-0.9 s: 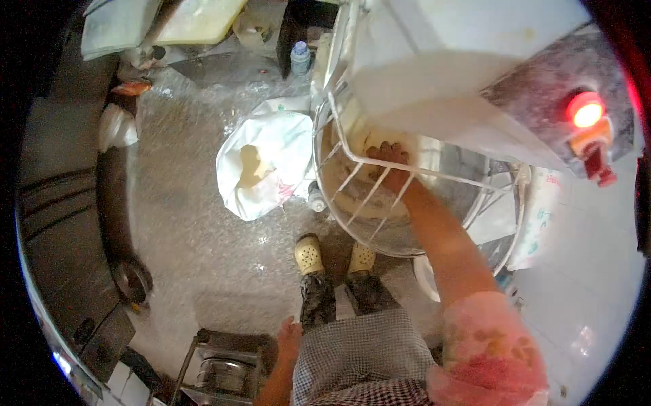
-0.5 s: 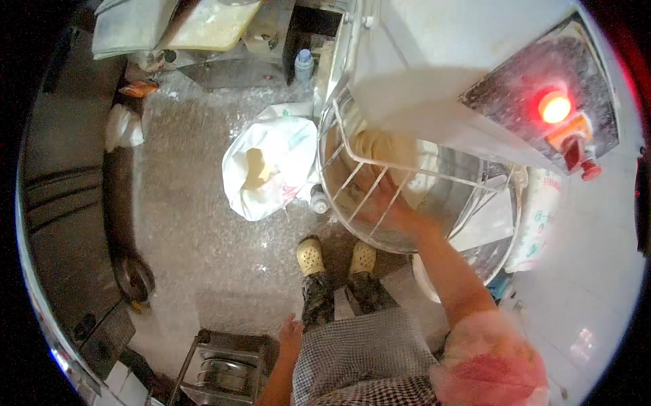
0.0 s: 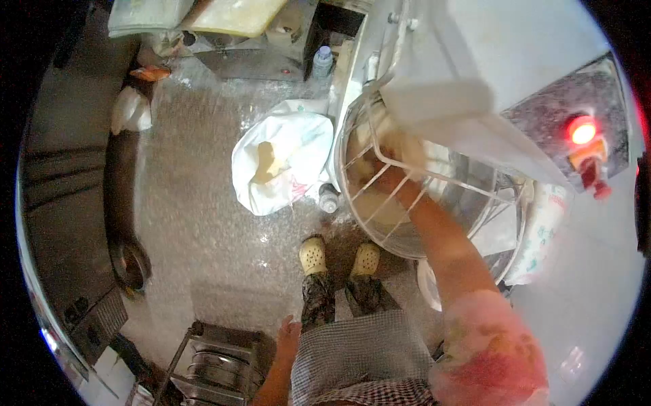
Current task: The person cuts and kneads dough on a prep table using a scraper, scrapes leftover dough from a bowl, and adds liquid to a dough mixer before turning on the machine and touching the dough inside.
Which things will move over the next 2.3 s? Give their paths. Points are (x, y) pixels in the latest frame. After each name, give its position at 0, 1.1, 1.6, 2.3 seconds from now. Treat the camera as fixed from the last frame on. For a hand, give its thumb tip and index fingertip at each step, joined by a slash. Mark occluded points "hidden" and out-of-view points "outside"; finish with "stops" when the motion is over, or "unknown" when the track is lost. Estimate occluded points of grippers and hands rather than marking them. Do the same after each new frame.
small clear plastic container: (286, 26) (286, 26) (291, 40) (367, 379)
left hand: (298, 323)/(293, 317) (258, 163)/(251, 151) (284, 54)/(281, 48) (316, 385)/(331, 357)
right hand: (380, 180)/(381, 166) (399, 166)/(400, 163) (409, 268)/(405, 266) (423, 379)/(413, 346)

